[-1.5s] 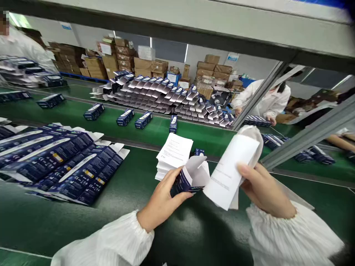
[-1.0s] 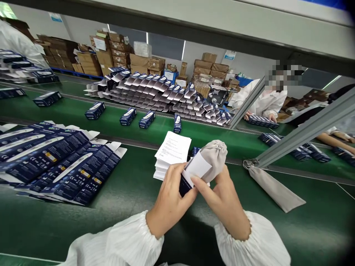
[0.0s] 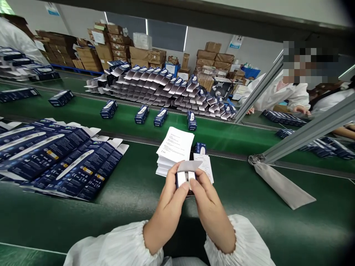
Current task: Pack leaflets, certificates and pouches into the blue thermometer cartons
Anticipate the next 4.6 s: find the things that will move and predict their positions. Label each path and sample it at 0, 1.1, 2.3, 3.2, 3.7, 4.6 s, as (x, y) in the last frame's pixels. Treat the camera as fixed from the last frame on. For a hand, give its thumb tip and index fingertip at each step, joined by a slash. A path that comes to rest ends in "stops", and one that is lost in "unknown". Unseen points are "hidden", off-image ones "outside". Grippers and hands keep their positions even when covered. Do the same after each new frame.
blue thermometer carton: (187, 180) (186, 182) (256, 134) stops
white instruction leaflet: hidden (176, 145) (180, 142) (191, 218) (196, 213) (218, 216)
small certificate with red stamp: (204, 167) (204, 167) (204, 167) (205, 166) (206, 166) (223, 208)
grey drawstring pouch: (285, 185) (285, 185) (285, 185) (285, 185) (285, 185) (269, 178)
left hand: (186, 181)/(184, 162) (177, 196)/(187, 196) (188, 143)/(187, 139) (189, 195)/(193, 193) (193, 192)/(198, 193) (220, 194)/(210, 186)
right hand: (193, 178)/(187, 167) (197, 195)/(190, 192) (213, 163)/(212, 157) (205, 182)/(205, 179) (208, 168)/(206, 172) (270, 186)/(270, 175)

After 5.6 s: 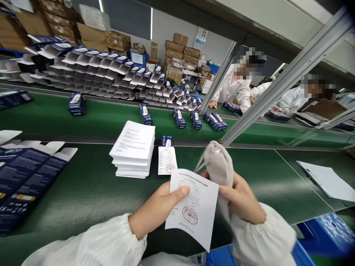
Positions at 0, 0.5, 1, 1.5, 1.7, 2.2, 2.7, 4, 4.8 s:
white instruction leaflet: (192, 207) (134, 208) (112, 202) (106, 197) (104, 196) (142, 175) (165, 143) hidden hidden
grey drawstring pouch: (220, 171) (119, 184) (78, 201) (85, 183) (83, 183) (135, 163) (167, 135) hidden hidden
blue thermometer carton: hidden hidden hidden outside outside (115, 200) (139, 184) (128, 181) (128, 183)
left hand: (190, 187)/(197, 185) (120, 178)/(139, 164) (111, 190)/(106, 167) outside outside/(10, 173) (119, 197)/(111, 196) (146, 190)/(136, 168) (125, 186)/(126, 165) (121, 197)/(122, 190)
right hand: (212, 185)/(205, 170) (134, 191)/(141, 163) (123, 205)/(126, 172) (102, 200)/(112, 180) (100, 197)/(111, 181) (139, 182)/(147, 168) (157, 153)/(167, 136) (130, 179)/(128, 168) (136, 192)/(134, 185)

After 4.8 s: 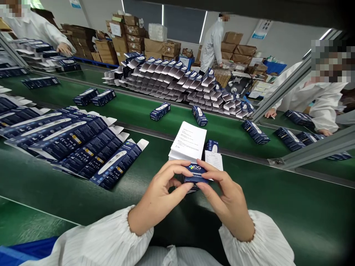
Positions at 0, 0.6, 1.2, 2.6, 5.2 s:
blue thermometer carton: (195, 175) (196, 181) (248, 142) (262, 129) (280, 135)
left hand: (190, 186)/(193, 180) (191, 191)/(183, 156) (206, 160)/(202, 143) (208, 136)/(205, 136) (205, 136)/(201, 138)
right hand: (200, 186)/(200, 179) (199, 191)/(201, 186) (262, 144)/(258, 148) (265, 131)/(270, 133) (259, 141)/(263, 139)

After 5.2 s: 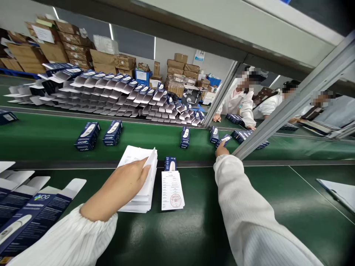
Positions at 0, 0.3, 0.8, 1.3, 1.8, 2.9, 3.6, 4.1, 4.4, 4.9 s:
white instruction leaflet: (139, 166) (137, 167) outside outside (166, 262) (159, 264) outside outside outside outside
small certificate with red stamp: (172, 190) (172, 190) (173, 190) (172, 189) (165, 230) (159, 235) outside outside outside (174, 263)
left hand: (150, 165)/(150, 165) (148, 167)/(146, 173) (112, 251)/(123, 225) (144, 249)/(153, 234) (153, 227)/(166, 222) (154, 234)/(165, 228) outside outside outside (167, 249)/(178, 242)
right hand: (211, 148)/(214, 145) (208, 174)/(208, 169) (173, 215)/(173, 208) (173, 204)/(172, 206) (164, 249)/(170, 254) (153, 258)/outside (173, 197)/(172, 198) (169, 213)/(168, 203) (172, 198)/(170, 197) (185, 179)/(179, 177)

